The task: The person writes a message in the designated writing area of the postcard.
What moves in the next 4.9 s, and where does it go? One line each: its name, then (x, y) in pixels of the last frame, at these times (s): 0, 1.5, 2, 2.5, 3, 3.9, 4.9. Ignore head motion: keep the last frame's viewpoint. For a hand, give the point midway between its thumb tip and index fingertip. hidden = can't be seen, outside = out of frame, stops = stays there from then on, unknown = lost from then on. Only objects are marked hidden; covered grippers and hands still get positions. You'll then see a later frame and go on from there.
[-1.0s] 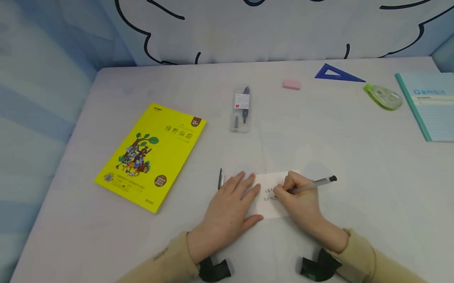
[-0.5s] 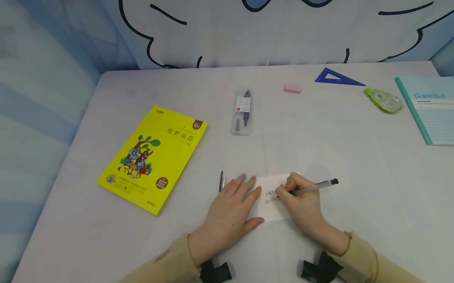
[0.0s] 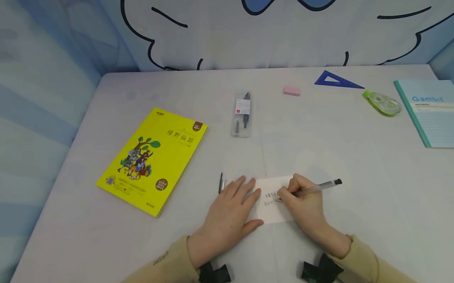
clear pen with black grip: (309, 190) (313, 191) (311, 191) (312, 190) (314, 189) (316, 186) (318, 187)

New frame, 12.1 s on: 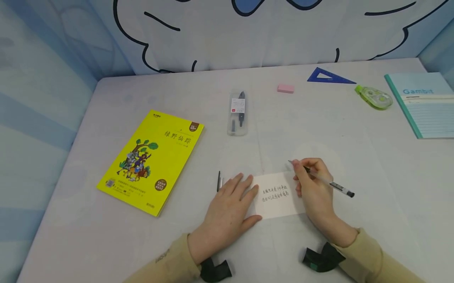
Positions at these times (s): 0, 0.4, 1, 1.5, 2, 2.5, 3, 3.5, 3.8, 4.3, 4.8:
clear pen with black grip: (321, 179) (311, 180) (301, 198) (304, 198) (311, 191) (314, 188) (323, 168) (302, 175) (297, 180) (291, 189) (293, 190)
clear pen cap with black clip: (220, 182) (220, 182) (220, 182) (220, 182) (220, 182) (220, 183) (234, 186) (248, 199) (252, 205) (258, 209) (263, 210)
white postcard with handwriting: (274, 195) (274, 195) (274, 195) (267, 193) (264, 189) stops
right hand: (296, 163) (290, 162) (292, 186) (291, 188) (291, 181) (291, 179) (298, 169) (288, 179) (283, 186) (278, 194) (281, 195)

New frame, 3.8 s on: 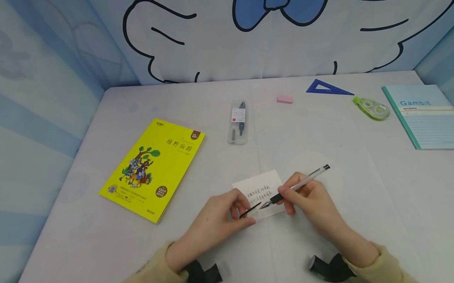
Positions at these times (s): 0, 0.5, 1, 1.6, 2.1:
clear pen with black grip: (295, 187) (289, 196) (291, 197) (289, 196) (300, 198)
clear pen cap with black clip: (250, 211) (256, 215) (261, 216) (271, 224) (305, 231)
left hand: (252, 215) (257, 219) (263, 220) (273, 229) (263, 230)
right hand: (281, 192) (276, 201) (280, 202) (279, 204) (295, 194)

